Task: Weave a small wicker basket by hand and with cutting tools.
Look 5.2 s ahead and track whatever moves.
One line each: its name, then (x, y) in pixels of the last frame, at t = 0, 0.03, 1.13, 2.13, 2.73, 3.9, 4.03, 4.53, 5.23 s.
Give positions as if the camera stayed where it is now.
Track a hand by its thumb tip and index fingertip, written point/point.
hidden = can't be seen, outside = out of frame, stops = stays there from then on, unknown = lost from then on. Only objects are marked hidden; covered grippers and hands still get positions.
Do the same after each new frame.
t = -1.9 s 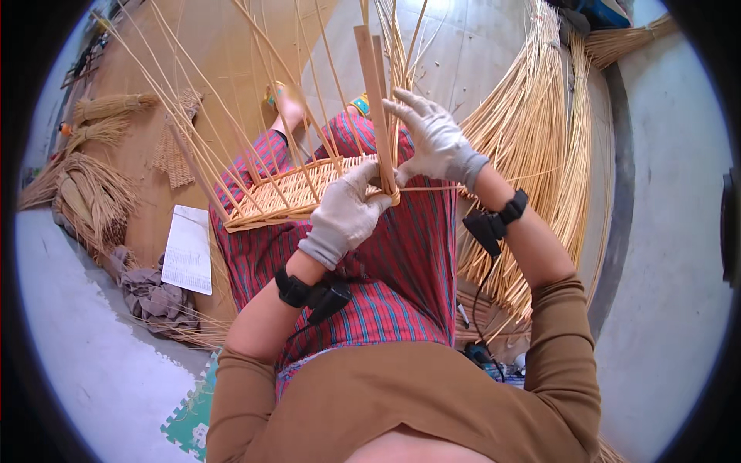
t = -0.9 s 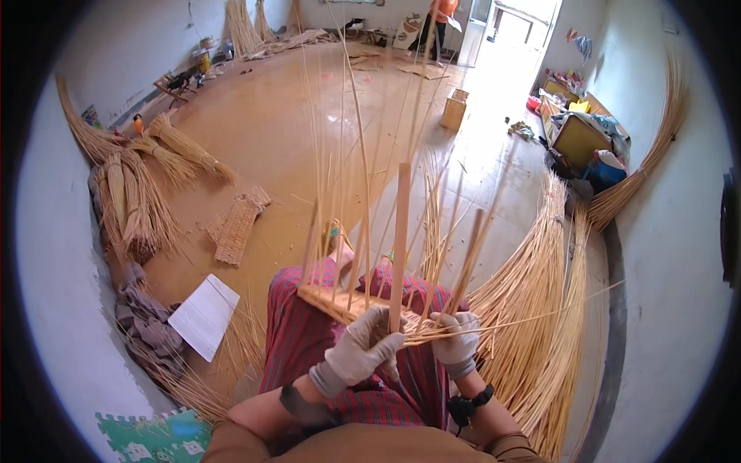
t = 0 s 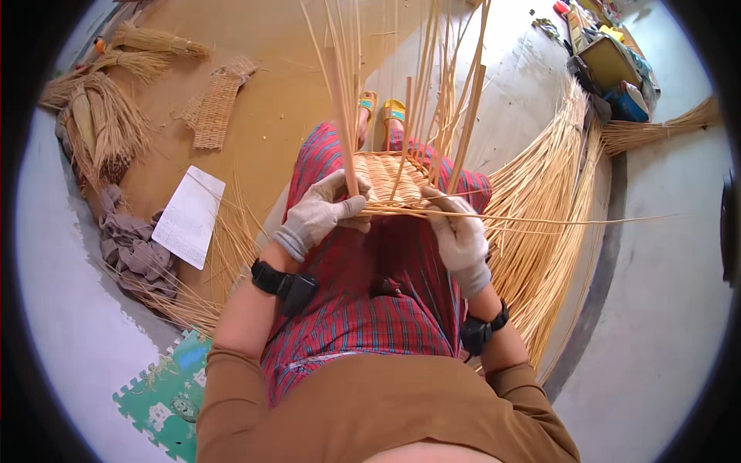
partly woven wicker basket with upright stakes: (388, 183) (387, 182) (370, 196) (375, 180) (362, 181) (398, 173) (397, 176) (396, 178) (393, 173)
left hand: (366, 198)/(368, 189) (365, 200)/(367, 191) (365, 204)/(364, 188) (367, 206)/(369, 189) (342, 190)/(370, 183) (241, 214)/(245, 206) (206, 285)/(207, 283) (297, 346)/(292, 341) (245, 305)/(242, 297)
right hand: (435, 212)/(444, 182) (432, 211)/(441, 180) (348, 147)/(346, 96) (407, 201)/(382, 164) (380, 208)/(371, 170) (441, 204)/(442, 189) (440, 211)/(439, 195) (436, 205)/(435, 188) (428, 195)/(436, 176)

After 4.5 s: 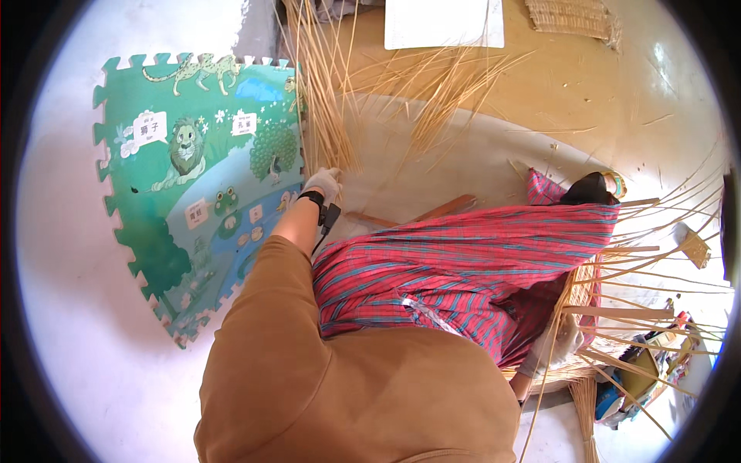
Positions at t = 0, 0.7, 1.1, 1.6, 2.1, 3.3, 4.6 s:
partly woven wicker basket with upright stakes: (582, 289) (587, 288) (591, 291) (641, 330) (641, 330) (608, 322) (572, 302)
long thin wicker strand: hidden (370, 67) (586, 125) (608, 394) (582, 291) (572, 326) (527, 352)
left hand: (338, 190)/(337, 178) (375, 131)/(378, 119) (567, 150)/(577, 147) (573, 334)/(573, 330) (572, 291)/(575, 291) (580, 318)/(573, 313) (567, 316)/(569, 307)
right hand: (559, 317)/(571, 313) (567, 311)/(581, 313) (561, 313)/(578, 310) (600, 369)/(597, 352) (555, 409)/(571, 395) (564, 360)/(567, 352) (554, 332)/(550, 322)

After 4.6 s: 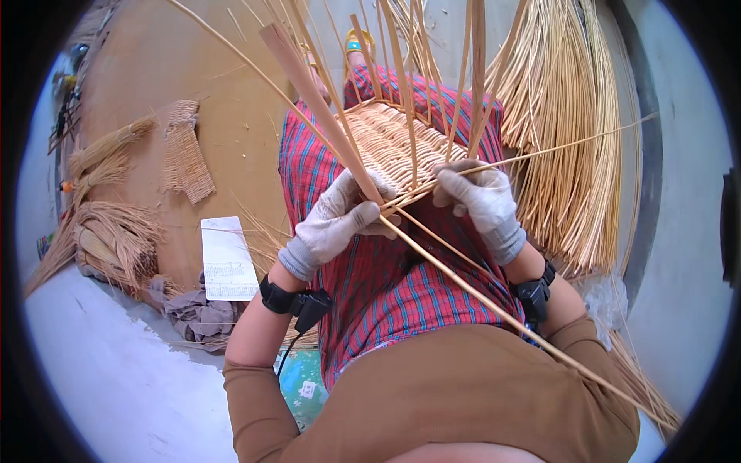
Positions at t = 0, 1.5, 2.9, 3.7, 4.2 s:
partly woven wicker basket with upright stakes: (396, 150) (370, 160) (343, 165) stops
long thin wicker strand: (446, 245) (418, 279) (380, 326) (366, 318) (374, 329)
left hand: (378, 202)/(382, 181) (348, 192)/(350, 191) (372, 200)/(372, 167) (366, 205)/(384, 178) (381, 196)/(384, 159)
right hand: (441, 173)/(437, 172) (430, 194)/(422, 176) (267, 161)/(287, 162) (470, 168)/(462, 146) (338, 115)/(299, 39)

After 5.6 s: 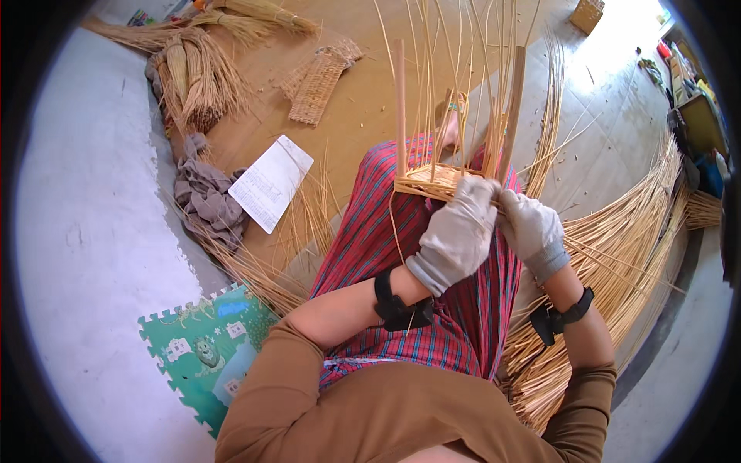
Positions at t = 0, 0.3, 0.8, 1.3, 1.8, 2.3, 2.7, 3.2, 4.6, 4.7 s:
partly woven wicker basket with upright stakes: (440, 183) (435, 185) (449, 174) (425, 180) (452, 235) (465, 220) (455, 214) (465, 218) (472, 215) (474, 218)
long thin wicker strand: (397, 241) (372, 213) (381, 206) (376, 231) hidden hidden hidden hidden hidden hidden
left hand: (490, 212)/(496, 182) (483, 181)/(479, 179) (483, 201)/(485, 178) (473, 191)/(466, 181) (381, 265)/(382, 249) (401, 212)/(401, 202) (408, 215)/(402, 208) (397, 208)/(404, 197) (415, 205)/(415, 193) (408, 206)/(412, 193)
right hand: (494, 213)/(507, 204) (495, 215)/(501, 209) (501, 207)/(512, 143) (486, 197)/(501, 146) (490, 272)/(485, 258) (471, 253)/(482, 222) (402, 90)/(418, 81) (526, 252)/(514, 247) (425, 218)/(428, 175) (414, 217)/(429, 176)

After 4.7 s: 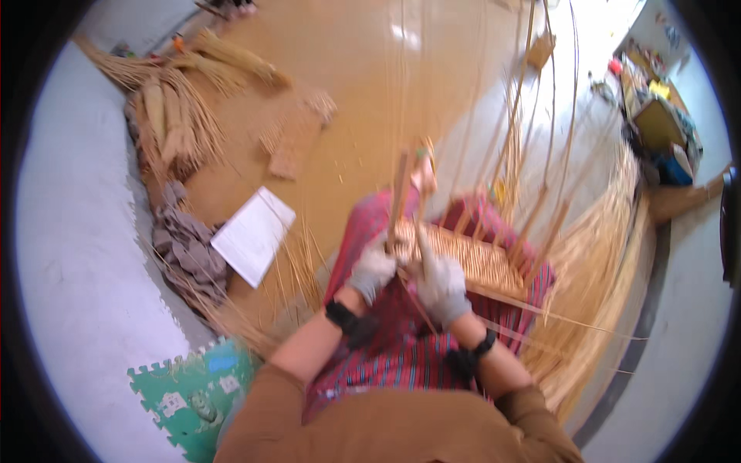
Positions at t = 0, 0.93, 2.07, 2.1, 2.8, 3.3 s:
left hand: (401, 256)/(404, 244) (409, 256)/(410, 258) (411, 256)/(410, 259) (412, 256)/(411, 259) (408, 253)/(410, 247) (420, 271)/(423, 254)
right hand: (411, 265)/(423, 227) (415, 279)/(426, 244) (427, 269)/(426, 259) (427, 269)/(426, 259) (424, 267)/(425, 249) (426, 262)/(428, 247)

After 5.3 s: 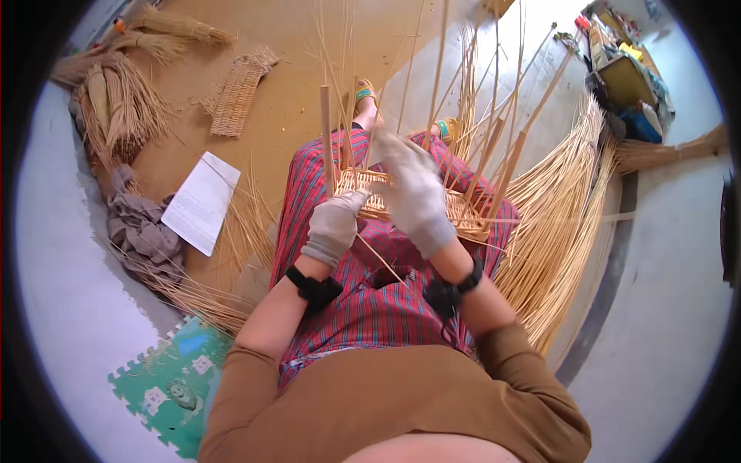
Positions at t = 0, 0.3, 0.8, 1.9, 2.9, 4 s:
left hand: (359, 206)/(367, 196) (365, 201)/(370, 194) (366, 207)/(370, 195) (401, 204)/(396, 193) (415, 227)/(424, 193) (424, 218)/(438, 204)
right hand: (389, 171)/(387, 138) (402, 209)/(397, 183) (392, 220)/(399, 189) (448, 238)/(448, 220) (442, 154)/(453, 119) (453, 233)/(473, 221)

